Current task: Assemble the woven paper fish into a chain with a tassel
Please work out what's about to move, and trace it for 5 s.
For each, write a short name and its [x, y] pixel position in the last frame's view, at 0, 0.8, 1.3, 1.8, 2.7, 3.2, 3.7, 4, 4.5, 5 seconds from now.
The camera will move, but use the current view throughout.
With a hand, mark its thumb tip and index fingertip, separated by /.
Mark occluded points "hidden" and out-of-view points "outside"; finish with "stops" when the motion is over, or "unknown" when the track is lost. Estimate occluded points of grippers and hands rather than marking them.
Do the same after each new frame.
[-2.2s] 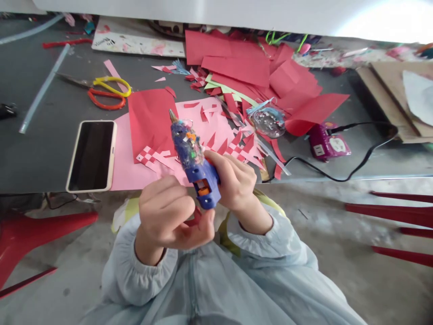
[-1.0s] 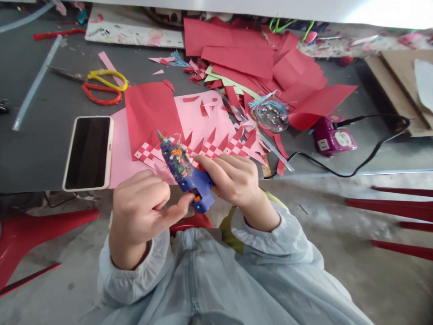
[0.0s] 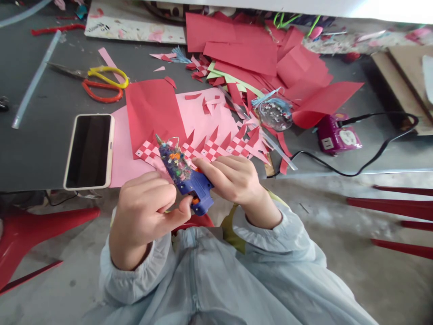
blue hot glue gun: [185, 175] [185, 175] [187, 174] [216, 158] [210, 152] [204, 153] [205, 153] [202, 153] [210, 152] [191, 167]
left hand: [188, 194]/[156, 216] [187, 193]/[156, 218] [188, 193]/[158, 217] [158, 176]/[137, 203] [148, 170]/[158, 168] [154, 170]/[163, 166] [154, 171]/[163, 166] [154, 171]/[162, 166] [154, 168]/[163, 168] [182, 184]/[168, 194]
right hand: [206, 172]/[195, 164] [206, 173]/[194, 165] [207, 174]/[197, 162] [216, 168]/[212, 156] [209, 168]/[224, 172] [202, 168]/[221, 174] [202, 170]/[221, 179] [201, 170]/[219, 177] [203, 169]/[216, 176] [195, 178]/[192, 165]

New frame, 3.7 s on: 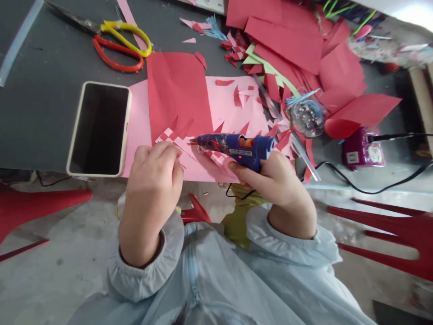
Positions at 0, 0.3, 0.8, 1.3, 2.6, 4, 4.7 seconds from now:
blue hot glue gun: [235, 148] [232, 148] [242, 149] [219, 163] [220, 172] [220, 172] [249, 156]
left hand: [173, 161]/[183, 157] [173, 162]/[182, 157] [176, 159]/[184, 159] [224, 184]/[204, 195] [217, 191]/[187, 213] [216, 192]/[185, 218] [194, 181]/[168, 214]
right hand: [228, 167]/[249, 180] [227, 167]/[247, 178] [231, 167]/[244, 176] [224, 176]/[219, 161] [240, 182]/[229, 161] [245, 182]/[228, 163] [242, 173]/[242, 157]

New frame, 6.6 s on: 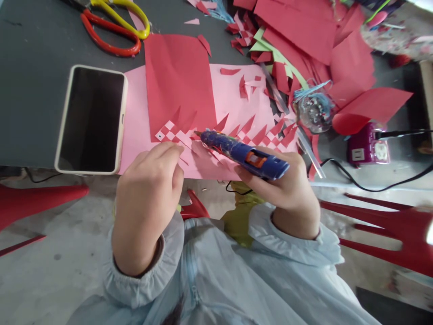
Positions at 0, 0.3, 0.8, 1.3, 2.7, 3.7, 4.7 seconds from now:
blue hot glue gun: [244, 154] [249, 154] [302, 121] [270, 118] [228, 122] [216, 127] [213, 127]
red and pink woven paper fish: [215, 152] [215, 152] [215, 152] [215, 152] [204, 128] [192, 133] [190, 131]
left hand: [171, 165]/[183, 152] [172, 165]/[183, 152] [182, 168]/[197, 165] [213, 166]/[206, 159] [188, 166]/[190, 146] [193, 163]/[191, 142] [192, 163]/[191, 138]
right hand: [238, 171]/[238, 166] [238, 171]/[236, 161] [244, 157]/[260, 158] [234, 144]/[239, 144] [206, 149]/[216, 132] [202, 150]/[211, 137] [205, 148]/[211, 136]

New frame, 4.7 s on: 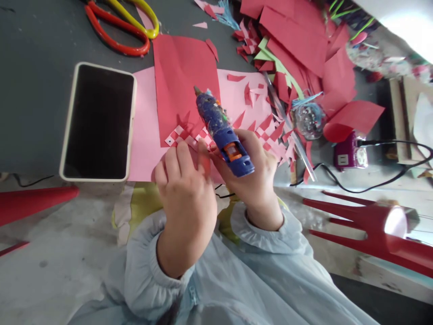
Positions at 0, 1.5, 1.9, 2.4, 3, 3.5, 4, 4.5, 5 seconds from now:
blue hot glue gun: [223, 133] [262, 118] [297, 113] [324, 117] [301, 118] [344, 120] [319, 147] [331, 157] [331, 153]
red and pink woven paper fish: [179, 135] [174, 132] [175, 131] [174, 131] [172, 129] [172, 131] [171, 127] [174, 126] [174, 124]
red and pink woven paper fish: [204, 136] [213, 134] [215, 134] [212, 133] [214, 133] [211, 133] [212, 131] [217, 130] [218, 131]
left hand: [201, 167]/[200, 142] [200, 158]/[200, 137] [196, 163]/[202, 135] [196, 163]/[204, 135] [196, 158]/[199, 130] [194, 164]/[197, 136] [195, 160]/[195, 133] [200, 159]/[200, 131] [200, 159]/[200, 129]
right hand: [214, 153]/[221, 141] [227, 145]/[233, 136] [246, 141]/[251, 139] [262, 142]/[263, 135] [255, 141]/[257, 128] [290, 138]/[285, 129] [310, 169]/[326, 140] [324, 171]/[344, 151] [321, 162]/[329, 151]

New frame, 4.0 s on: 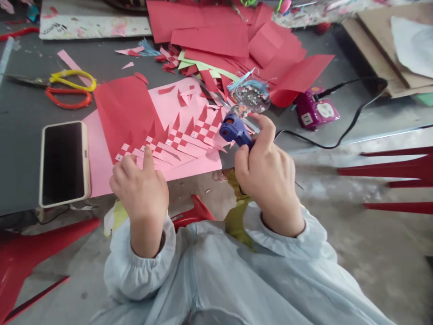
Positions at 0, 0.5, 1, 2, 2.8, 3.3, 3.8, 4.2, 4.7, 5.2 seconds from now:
blue hot glue gun: [238, 128] [271, 130] [270, 127] [272, 139] stops
red and pink woven paper fish: [127, 151] [126, 150] [127, 148] [127, 154] [130, 148] [128, 162] [130, 151] [128, 151] [132, 160] [124, 157]
red and pink woven paper fish: [152, 144] [152, 143] [152, 143] [152, 148] [154, 149] [164, 151] [168, 151] [166, 151] [178, 150] [170, 154]
left hand: [151, 170]/[148, 148] [152, 168]/[149, 146] [152, 168]/[148, 145] [120, 171]/[112, 151] [129, 159]/[112, 137] [137, 163]/[107, 143] [137, 158]/[111, 142] [152, 157]/[143, 164] [159, 170]/[153, 174] [146, 164]/[148, 177]
right hand: [245, 149]/[253, 118] [274, 144]/[287, 119] [267, 137]/[276, 123] [164, 154]/[153, 153] [164, 153]/[155, 150] [166, 147]/[158, 127] [166, 149]/[170, 141] [164, 146]/[168, 141] [162, 151]/[163, 142] [159, 155]/[165, 145]

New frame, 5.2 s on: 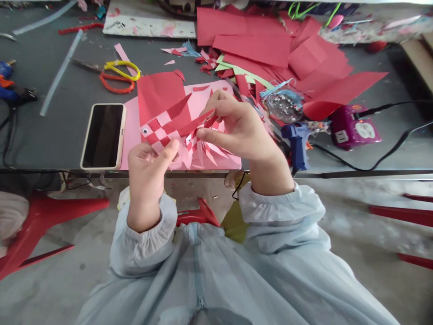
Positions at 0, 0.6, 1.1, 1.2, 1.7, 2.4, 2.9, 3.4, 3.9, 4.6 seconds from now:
red and pink woven paper fish: [161, 131] [159, 135] [162, 133] [162, 133] [172, 140] [176, 140] [169, 129] [168, 129] [159, 127] [169, 130]
red and pink woven paper fish: [199, 137] [196, 140] [196, 138] [195, 138] [199, 143] [199, 146] [193, 147] [195, 145] [190, 143] [194, 147]
left hand: [178, 141]/[176, 154] [185, 140]/[182, 146] [192, 148]/[183, 139] [191, 146]/[183, 138] [193, 147]/[188, 139] [192, 149]/[186, 151] [186, 144]/[179, 154] [185, 142]/[180, 148] [181, 138]/[176, 141] [186, 141]/[180, 147]
right hand: [191, 135]/[194, 130] [189, 133]/[196, 131] [192, 127]/[196, 127] [192, 128]/[195, 127] [187, 133]/[192, 135] [189, 118]/[194, 122] [207, 112]/[210, 116] [193, 127]/[196, 134] [212, 111]/[218, 114] [196, 137]/[199, 137]

